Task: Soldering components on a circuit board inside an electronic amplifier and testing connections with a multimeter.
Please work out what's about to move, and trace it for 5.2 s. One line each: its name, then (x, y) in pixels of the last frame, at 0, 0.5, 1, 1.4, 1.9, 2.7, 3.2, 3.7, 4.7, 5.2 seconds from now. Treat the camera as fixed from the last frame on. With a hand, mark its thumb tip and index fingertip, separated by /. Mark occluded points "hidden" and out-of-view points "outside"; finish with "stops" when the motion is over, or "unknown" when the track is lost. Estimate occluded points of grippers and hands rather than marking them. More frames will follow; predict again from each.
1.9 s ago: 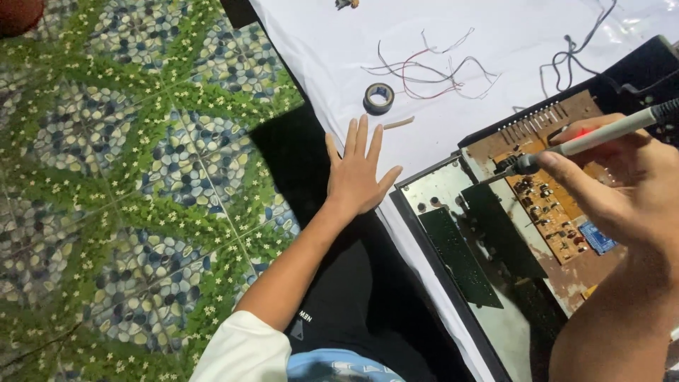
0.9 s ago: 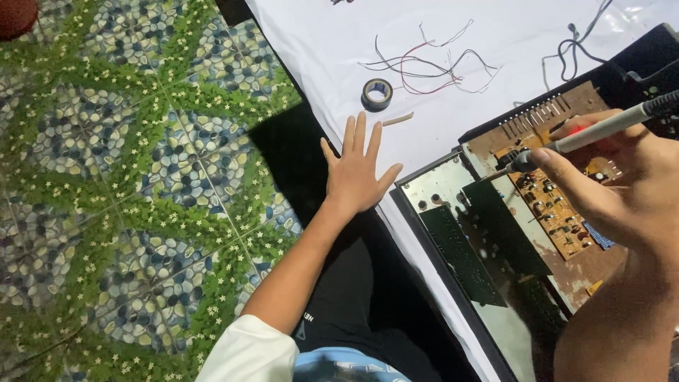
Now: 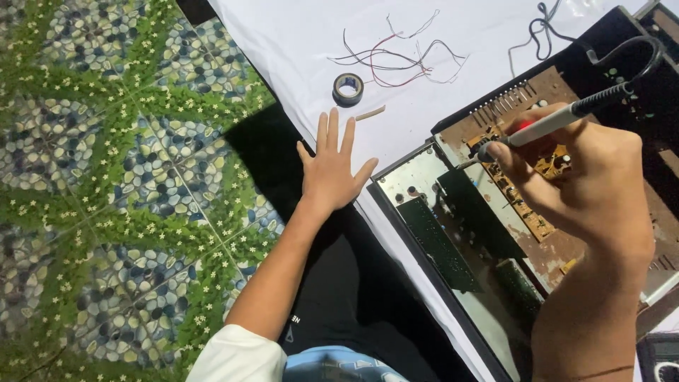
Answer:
gray soldering iron with red button: (541, 127) (535, 131) (532, 131) (532, 131) (528, 133) stops

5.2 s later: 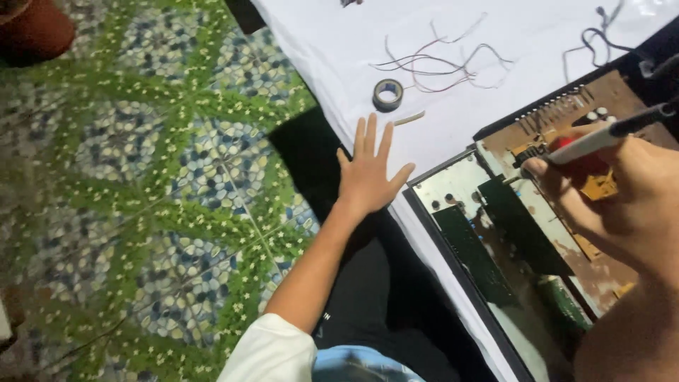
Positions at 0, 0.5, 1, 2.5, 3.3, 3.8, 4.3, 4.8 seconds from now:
gray soldering iron with red button: (580, 146) (587, 146) (564, 145) (548, 148) (588, 160) stops
left hand: (411, 163)/(388, 119) (414, 164)/(392, 120) (412, 162)/(390, 119) (454, 154)/(474, 149) stops
right hand: (532, 168)/(564, 143) (541, 166)/(570, 145) (534, 166)/(551, 157) (520, 171)/(527, 158) (548, 178)/(569, 190) (546, 172)/(563, 184) (541, 170)/(557, 178) (543, 171)/(560, 175)

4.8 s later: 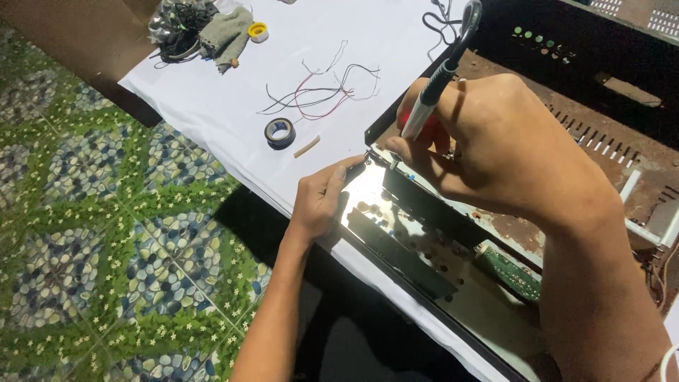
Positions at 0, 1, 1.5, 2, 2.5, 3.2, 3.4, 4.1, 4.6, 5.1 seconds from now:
gray soldering iron with red button: (417, 119) (413, 124) (416, 124) (417, 133) (421, 129) (415, 136) (412, 137) (402, 147) (398, 145) (397, 148)
right hand: (389, 147)/(408, 145) (383, 151)/(413, 153) (394, 151)/(415, 158) (398, 146)/(428, 161) (394, 154)/(411, 149) (393, 158)/(396, 137) (396, 156)/(403, 145) (396, 168)/(415, 165) (398, 172)/(412, 167) (394, 175)/(411, 167)

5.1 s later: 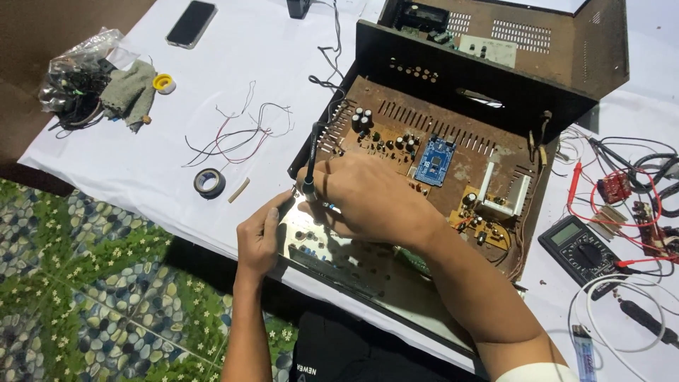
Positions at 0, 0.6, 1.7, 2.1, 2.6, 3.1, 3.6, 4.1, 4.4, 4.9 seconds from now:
gray soldering iron with red button: (310, 192) (319, 192) (319, 187) (322, 189) (323, 191) (325, 192) stops
right hand: (313, 214)/(324, 205) (311, 214)/(331, 207) (316, 206)/(322, 194) (322, 203)/(326, 197) (308, 202)/(325, 198) (309, 207)/(336, 205) (305, 210)/(324, 206) (316, 215)/(337, 210) (314, 218)/(336, 208) (322, 218)/(336, 203)

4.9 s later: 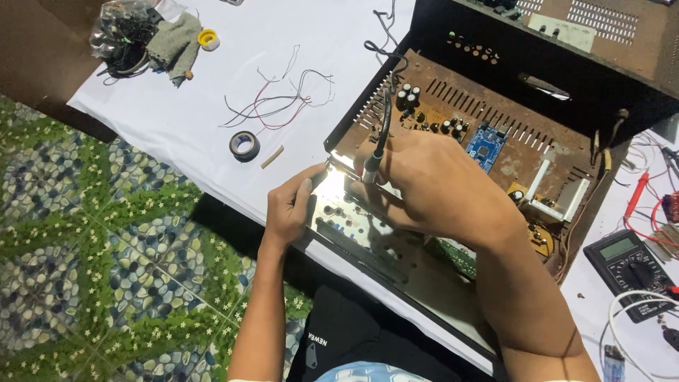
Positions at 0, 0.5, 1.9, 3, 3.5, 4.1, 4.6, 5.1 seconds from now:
gray soldering iron with red button: (370, 172) (370, 171) (363, 167) (361, 168) (356, 171) (356, 170) (355, 171) (362, 170)
right hand: (360, 195)/(378, 182) (351, 186)/(376, 184) (347, 180)/(368, 178) (354, 179)/(375, 187) (350, 182)/(368, 186) (346, 178)/(366, 181) (349, 182)/(368, 187) (352, 181)/(371, 184)

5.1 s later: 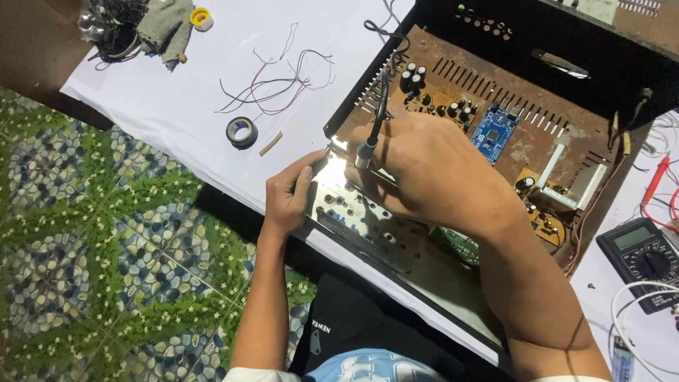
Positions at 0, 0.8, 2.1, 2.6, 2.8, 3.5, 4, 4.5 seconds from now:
gray soldering iron with red button: (363, 159) (370, 159) (374, 158) (376, 159) (379, 158) (384, 159) (382, 157) (389, 160)
right hand: (352, 171)/(372, 174) (353, 175)/(379, 175) (356, 177)/(393, 181) (363, 177)/(391, 181) (363, 176)/(387, 174) (370, 178)/(394, 176) stops

